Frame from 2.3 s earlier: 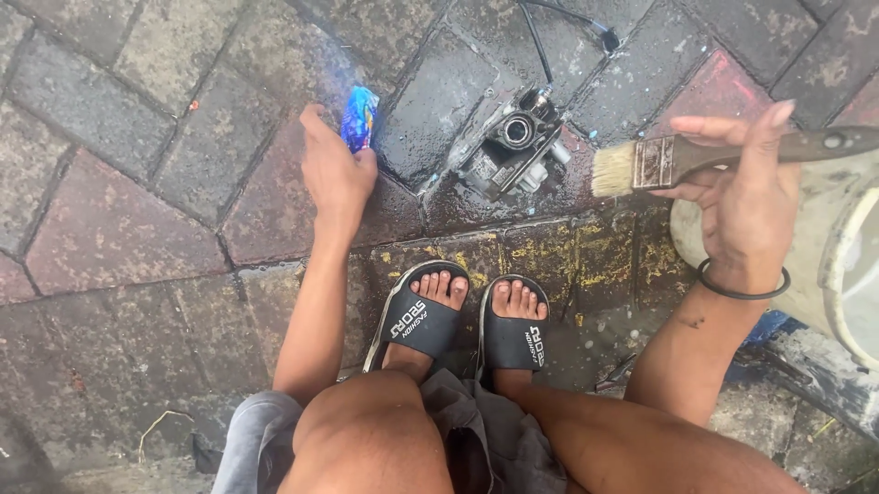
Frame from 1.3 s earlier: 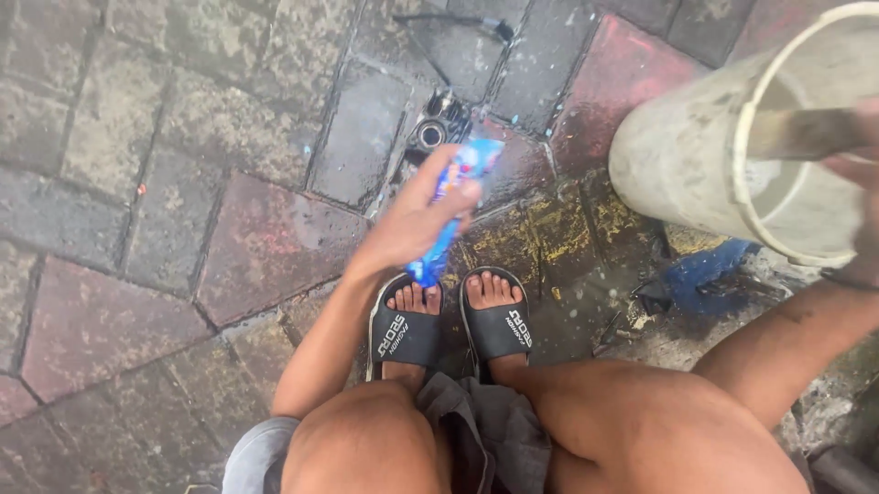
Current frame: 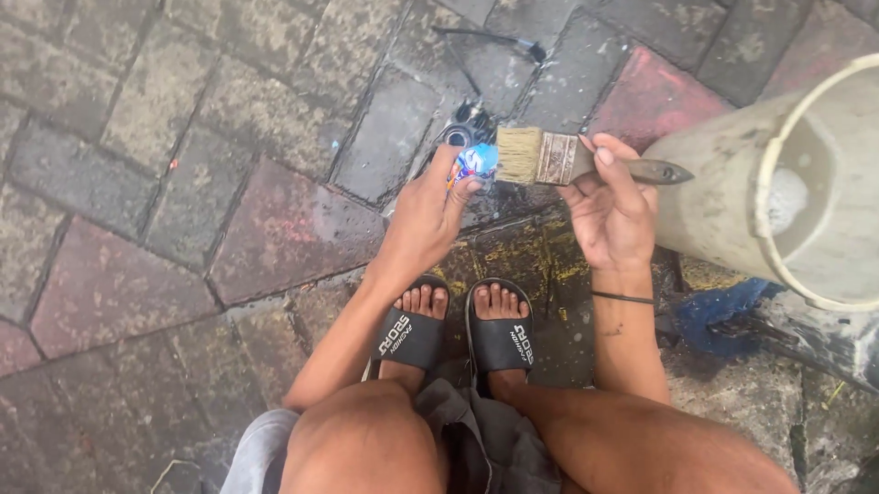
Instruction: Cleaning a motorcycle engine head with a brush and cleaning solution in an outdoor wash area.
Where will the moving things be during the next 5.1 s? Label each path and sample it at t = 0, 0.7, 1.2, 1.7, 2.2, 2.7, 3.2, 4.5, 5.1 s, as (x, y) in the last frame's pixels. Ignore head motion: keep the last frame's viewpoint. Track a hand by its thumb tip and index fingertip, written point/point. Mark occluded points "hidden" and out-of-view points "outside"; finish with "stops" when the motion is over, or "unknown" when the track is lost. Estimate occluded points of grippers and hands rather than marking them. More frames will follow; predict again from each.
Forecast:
blue soap packet: (471, 165) (437, 172) (444, 167) (415, 172) (324, 191) (336, 186) stops
wooden-handled paintbrush: (588, 162) (537, 154) (529, 157) (526, 158) (575, 154) (551, 158) (549, 193) (503, 165) (435, 195)
metal engine head: (464, 137) (464, 137) (464, 137) (464, 137) (464, 137) (479, 165) (453, 158) (448, 162) (450, 154)
left hand: (475, 178)/(468, 168) (437, 170)/(460, 130) (439, 171)/(452, 138) (394, 189)/(441, 121) (408, 165)/(362, 104) (514, 201)/(471, 122) (471, 203)/(433, 131) (463, 207)/(428, 134) (465, 200)/(425, 133)
right hand: (605, 159)/(601, 141) (546, 147)/(537, 132) (537, 150)/(528, 135) (537, 150)/(524, 140) (552, 161)/(564, 140) (538, 163)/(545, 142) (522, 201)/(525, 199) (481, 190)/(459, 197) (461, 184)/(436, 205)

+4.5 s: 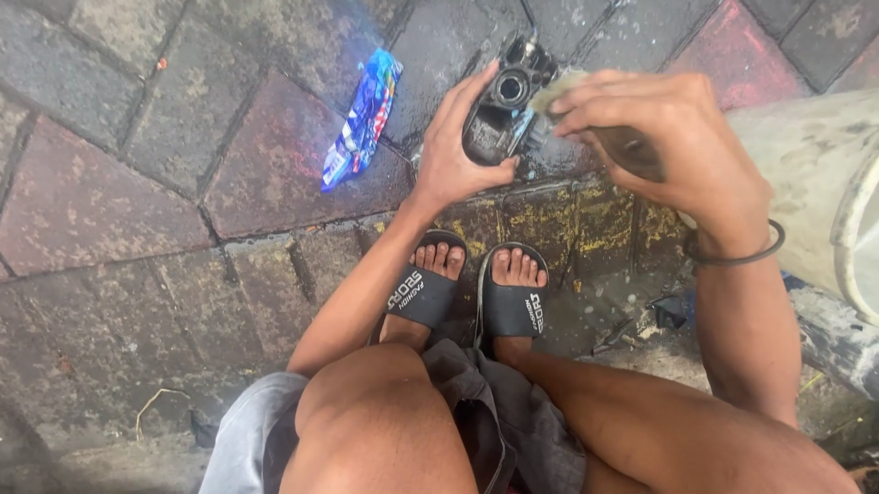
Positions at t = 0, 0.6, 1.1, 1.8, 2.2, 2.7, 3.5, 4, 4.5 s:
wooden-handled paintbrush: (604, 126) (503, 151) (529, 152) (668, 107) (543, 158) (647, 147) (693, 75) (660, 2) (645, 6)
metal engine head: (505, 107) (507, 97) (506, 102) (512, 108) (514, 98) (517, 94) (523, 103) stops
left hand: (513, 164)/(491, 69) (518, 156)/(485, 67) (520, 165)/(484, 66) (509, 165)/(508, 58) (514, 164)/(504, 55) (510, 157)/(506, 56) (513, 155)/(512, 53) (511, 156)/(511, 53) (511, 158)/(501, 57)
right hand: (565, 153)/(541, 159) (537, 141)/(502, 163) (523, 178)/(500, 172) (605, 142)/(605, 122) (541, 164)/(516, 152) (595, 158)/(603, 137) (626, 104)/(631, 81) (593, 31)/(602, 8) (570, 42)/(577, 20)

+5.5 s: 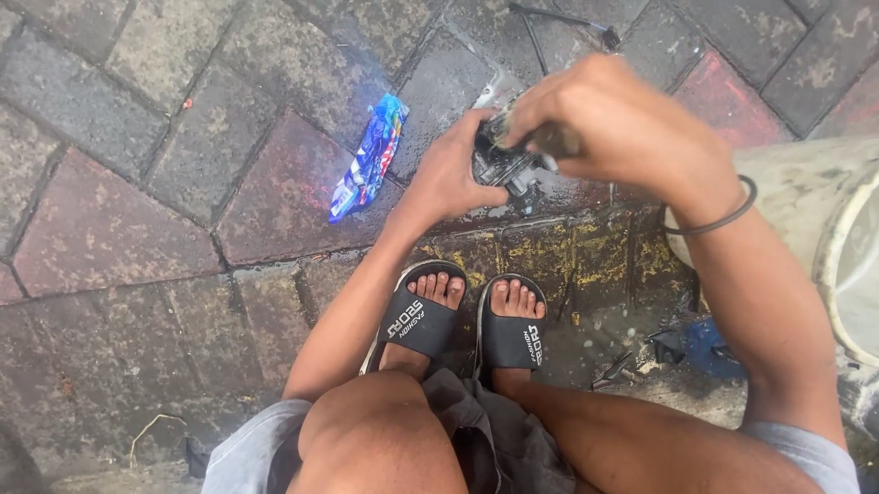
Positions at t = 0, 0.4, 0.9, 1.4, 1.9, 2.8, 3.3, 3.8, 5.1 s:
wooden-handled paintbrush: (536, 134) (538, 134) (536, 183) (527, 197) (582, 156) (545, 106) (631, 79) (676, 109) (626, 118)
metal engine head: (505, 151) (505, 152) (504, 144) (512, 142) (511, 158) (519, 166) (517, 165) (515, 157) (469, 141)
left hand: (508, 196)/(494, 112) (505, 195)/(492, 111) (511, 196)/(492, 111) (519, 197)/(495, 110) (513, 204)/(505, 119) (518, 214)/(484, 99) (509, 212)/(484, 99) (513, 201)/(506, 111) (455, 186)/(465, 105)
right hand: (565, 143)/(515, 144) (523, 146)/(498, 145) (526, 190)/(509, 173) (512, 203)/(502, 187) (542, 140)/(545, 136) (521, 138)/(517, 134) (563, 121)/(560, 105) (622, 124)/(632, 106) (582, 136)/(588, 128)

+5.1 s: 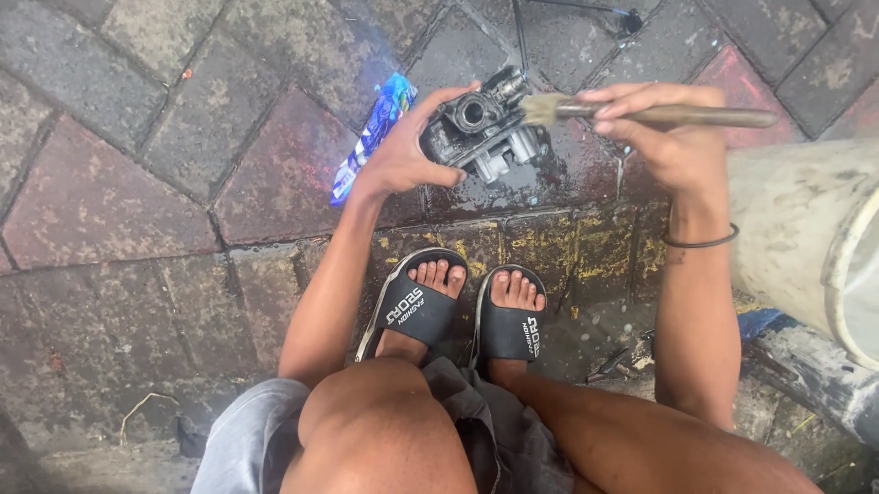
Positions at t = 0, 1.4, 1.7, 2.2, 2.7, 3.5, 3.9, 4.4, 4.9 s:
wooden-handled paintbrush: (646, 113) (590, 181) (540, 199) (488, 182) (533, 171) (604, 183) (672, 167) (670, 146) (640, 157)
metal engine head: (481, 129) (528, 132) (516, 120) (512, 123) (508, 126) (519, 124) (527, 130) (530, 127) (515, 129)
left hand: (464, 175)/(478, 91) (525, 179)/(519, 95) (524, 164)/(504, 90) (511, 151)/(490, 113) (514, 171)/(492, 103) (519, 174)/(493, 105) (526, 178)/(510, 87) (529, 183)/(511, 77) (501, 184)/(495, 92)
right hand: (599, 129)/(606, 121) (563, 152)/(573, 125) (521, 179)/(518, 158) (474, 171)/(482, 145) (509, 164)/(503, 143) (575, 180)/(559, 165) (609, 160)/(603, 144) (615, 141)/(619, 131) (594, 153)/(591, 142)

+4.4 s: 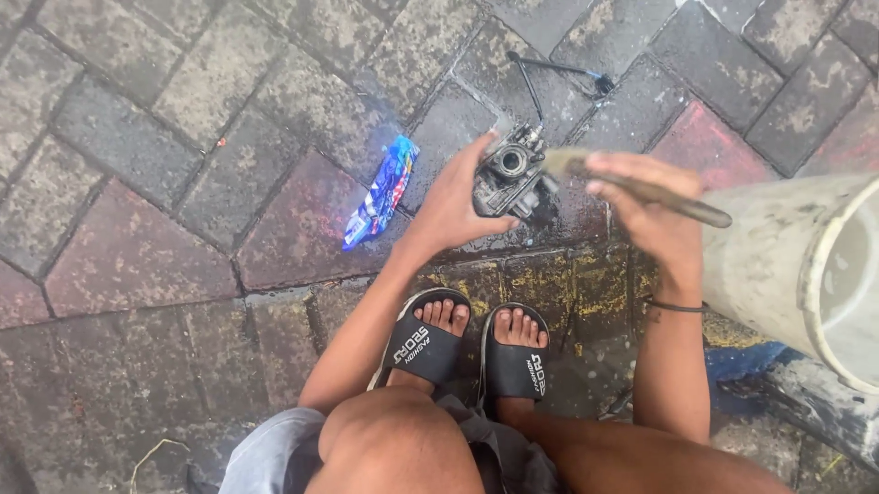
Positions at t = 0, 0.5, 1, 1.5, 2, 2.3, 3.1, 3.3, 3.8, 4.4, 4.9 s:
blue soap packet: (382, 192) (382, 192) (382, 192) (382, 192) (382, 192) (382, 192) (394, 172) (390, 172) (452, 191) (454, 187) (381, 202)
wooden-handled paintbrush: (635, 187) (609, 197) (633, 177) (650, 160) (628, 168) (658, 162) (670, 158) (659, 160) (615, 173) (578, 174) (555, 182)
metal engine head: (511, 176) (499, 177) (519, 164) (549, 157) (531, 178) (519, 177) (495, 155) stops
left hand: (518, 224)/(496, 134) (494, 226)/(485, 147) (512, 208)/(507, 130) (548, 174)/(549, 103) (538, 182)/(542, 117) (532, 190)/(528, 128) (412, 191)/(378, 154) (396, 185)/(380, 165) (456, 213)/(479, 195) (459, 192)/(470, 179) (456, 227)/(421, 135)
right hand: (588, 184)/(590, 176) (570, 195)/(566, 186) (581, 170)/(588, 155) (609, 148)/(621, 131) (592, 162)/(600, 141) (636, 148)/(645, 127) (660, 142)/(661, 127) (649, 146)/(648, 130) (584, 163)/(580, 146) (576, 166)/(559, 154) (527, 186)/(527, 177)

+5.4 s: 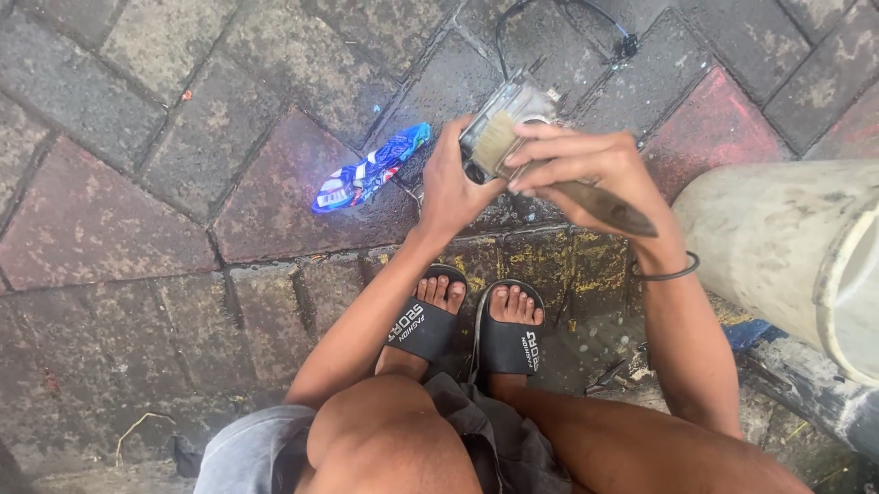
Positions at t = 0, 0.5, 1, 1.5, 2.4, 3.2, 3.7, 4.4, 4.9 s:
wooden-handled paintbrush: (560, 178) (600, 140) (612, 135) (570, 92) (582, 62) (526, 140) (588, 93) (638, 60) (640, 64)
metal engine head: (508, 130) (497, 142) (496, 143) (497, 141) (505, 142) (490, 156) (495, 148) (508, 137) (512, 137)
left hand: (523, 173)/(478, 122) (524, 172)/(475, 126) (525, 173)/(477, 127) (524, 171)/(477, 127) (524, 173)/(474, 124) (521, 175)/(468, 105) (524, 175)/(472, 103) (524, 173)/(475, 111) (522, 174)/(474, 115)
right hand: (568, 188)/(527, 176) (555, 141)/(546, 135) (538, 163)/(532, 147) (524, 126)/(520, 106) (526, 101)/(521, 88) (496, 133)/(475, 134) (532, 115)/(524, 104) (592, 65)/(604, 47) (598, 60)/(597, 54)

